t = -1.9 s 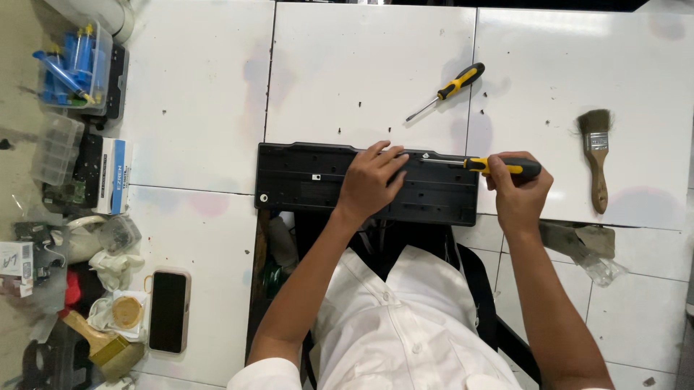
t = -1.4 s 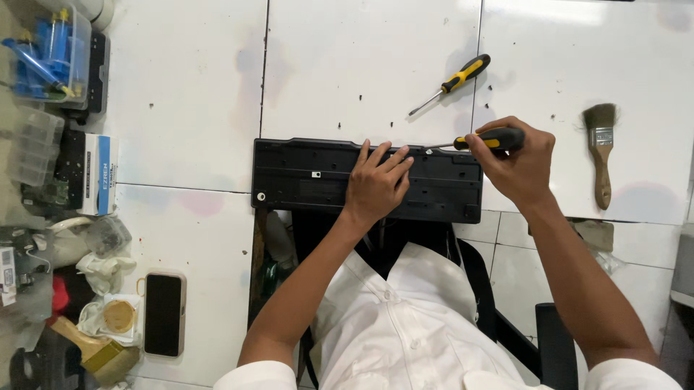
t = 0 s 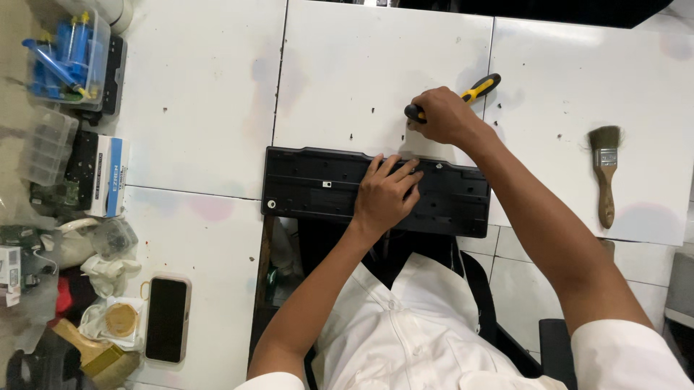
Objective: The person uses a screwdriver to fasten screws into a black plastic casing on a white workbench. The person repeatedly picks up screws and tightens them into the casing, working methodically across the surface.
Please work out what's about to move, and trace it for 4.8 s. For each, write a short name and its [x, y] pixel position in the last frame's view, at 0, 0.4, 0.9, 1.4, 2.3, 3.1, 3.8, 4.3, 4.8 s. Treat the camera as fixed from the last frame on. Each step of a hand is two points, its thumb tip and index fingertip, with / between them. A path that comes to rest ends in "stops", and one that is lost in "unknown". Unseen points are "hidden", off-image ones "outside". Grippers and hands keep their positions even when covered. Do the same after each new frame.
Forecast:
large yellow and black screwdriver: [414, 113] [411, 114] [413, 113] [428, 138] [489, 176] [497, 184] [513, 183] [531, 170] [534, 171]
small black screw: hidden hidden hidden hidden [412, 162] [423, 157] [415, 129] [409, 108] [401, 91]
left hand: [414, 184]/[421, 174] [415, 182]/[421, 176] [403, 170]/[407, 163] [404, 144]/[405, 138] [398, 153]/[395, 143] [407, 156]/[406, 144] [419, 160]/[417, 144] [392, 131]/[393, 124] [396, 99]/[398, 90]
right hand: [417, 129]/[415, 117] [417, 127]/[419, 124] [415, 125]/[422, 123] [412, 151]/[411, 146] [485, 184]/[490, 167] [511, 196]/[507, 174] [519, 182]/[514, 175] [545, 159]/[536, 162] [544, 161]/[539, 166]

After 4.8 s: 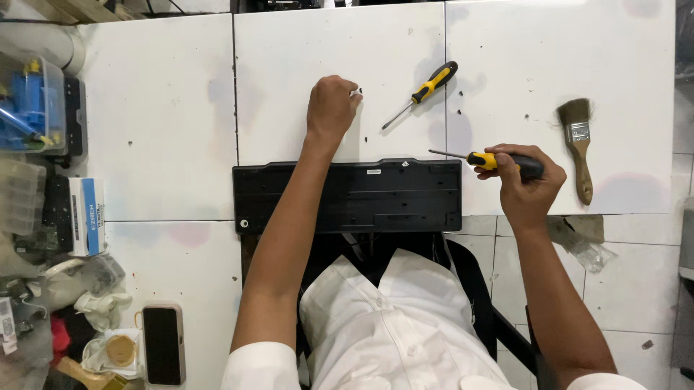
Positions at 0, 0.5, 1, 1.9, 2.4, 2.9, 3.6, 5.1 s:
large yellow and black screwdriver: [490, 161] [497, 158] [508, 186] [504, 203] [489, 205] [476, 180] [506, 162] [417, 172]
small black screw: [359, 91] [381, 121] [411, 161] [415, 177] [407, 176] hidden hidden [383, 177]
left hand: [356, 99]/[356, 89] [371, 95]/[371, 93] [405, 165]/[403, 132] [410, 183]/[409, 153] [405, 182]/[406, 154] [398, 166]/[387, 135] [398, 33]/[402, 13] [383, 182]/[337, 79]
right hand: [498, 150]/[495, 155] [507, 146]/[502, 151] [539, 185]/[525, 179] [532, 207]/[516, 194] [493, 205]/[492, 200] [483, 174]/[483, 174] [508, 152]/[505, 155] [390, 179]/[385, 171]

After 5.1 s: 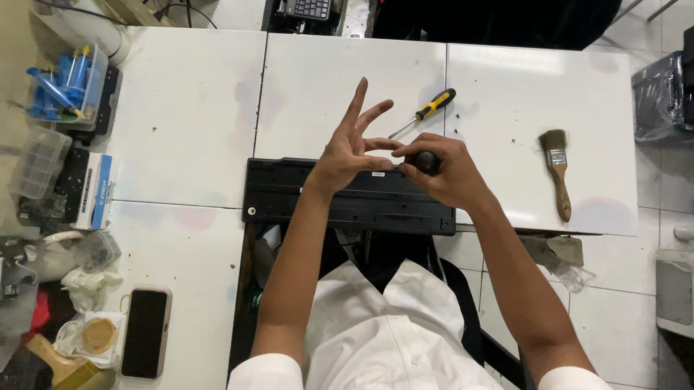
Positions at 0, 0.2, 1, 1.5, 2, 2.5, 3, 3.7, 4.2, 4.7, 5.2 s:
large yellow and black screwdriver: [424, 161] [414, 168] [418, 161] [407, 165] [405, 164] [405, 158] [428, 149] [427, 159] [426, 160] [427, 161] [414, 150]
left hand: [393, 171]/[361, 81] [387, 178]/[364, 84] [390, 148]/[374, 107] [388, 189]/[391, 172] stops
right hand: [400, 167]/[397, 158] [392, 174]/[389, 166] [397, 166]/[393, 159] [398, 170]/[398, 163] [398, 167]/[395, 161] [399, 171]/[396, 156] [407, 148]/[423, 146] [404, 154]/[415, 151] [403, 157]/[415, 154] [404, 157]/[416, 152] [392, 151]/[409, 142]

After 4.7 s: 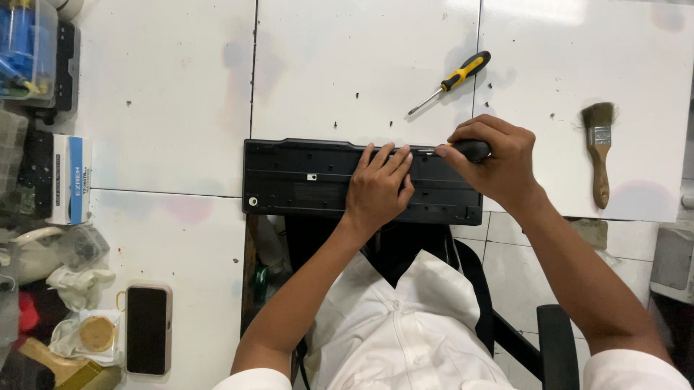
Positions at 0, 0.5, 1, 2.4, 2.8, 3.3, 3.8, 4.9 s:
large yellow and black screwdriver: [464, 151] [449, 137] [441, 141] [441, 133] [446, 136] [440, 143] [453, 136] [456, 133]
right hand: [437, 145]/[450, 138] [422, 138]/[443, 126] [436, 132]/[448, 118] [434, 116]/[444, 104] [453, 143]/[440, 125] [442, 134]/[437, 124] [453, 118]/[459, 103] [464, 116]/[478, 115]

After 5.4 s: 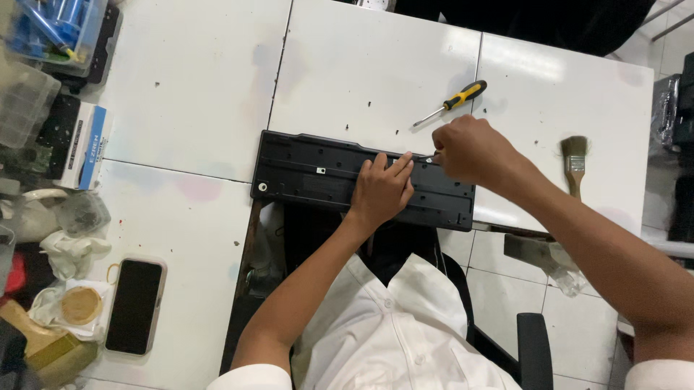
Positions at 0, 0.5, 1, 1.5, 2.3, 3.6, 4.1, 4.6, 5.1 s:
large yellow and black screwdriver: [438, 158] [484, 146] [464, 164] [456, 168] [466, 155] [464, 153] [458, 154] [458, 153] [449, 168]
left hand: [407, 178]/[412, 163] [406, 178]/[399, 161] [405, 180]/[399, 157] [405, 179]/[408, 156] [404, 176]/[413, 164] [413, 159]/[410, 156] stops
right hand: [443, 159]/[441, 151] [478, 154]/[481, 137] [460, 171]/[464, 153] [454, 177]/[462, 163] [464, 161]/[468, 151] [464, 158]/[471, 147] [462, 159]/[467, 148] [461, 160]/[464, 146] [454, 183]/[455, 172]

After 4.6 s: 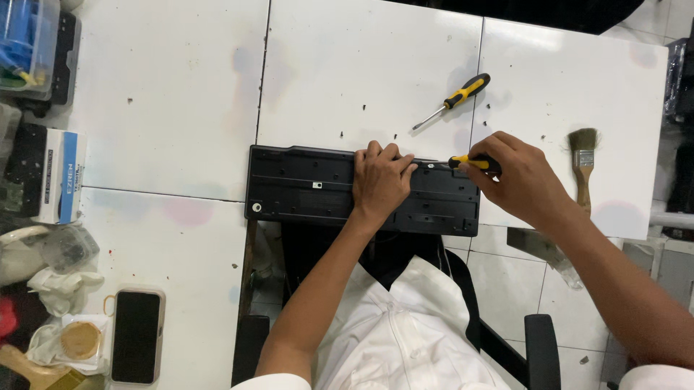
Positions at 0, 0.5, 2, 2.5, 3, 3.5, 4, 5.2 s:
large yellow and black screwdriver: [464, 163] [455, 177] [453, 154] [435, 164] [443, 155] [442, 155] [486, 183] [538, 191]
left hand: [414, 167]/[411, 161] [415, 167]/[410, 161] [415, 164]/[410, 160] [416, 165]/[410, 160] [415, 165]/[409, 160] [414, 164]/[407, 158] [363, 133]/[360, 119] [459, 161]/[468, 153]
right hand: [468, 170]/[471, 155] [460, 193]/[461, 182] [459, 162]/[462, 152] [452, 180]/[451, 177] [459, 158]/[461, 157] [449, 133]/[459, 150] [488, 182]/[490, 177] [541, 198]/[547, 184]

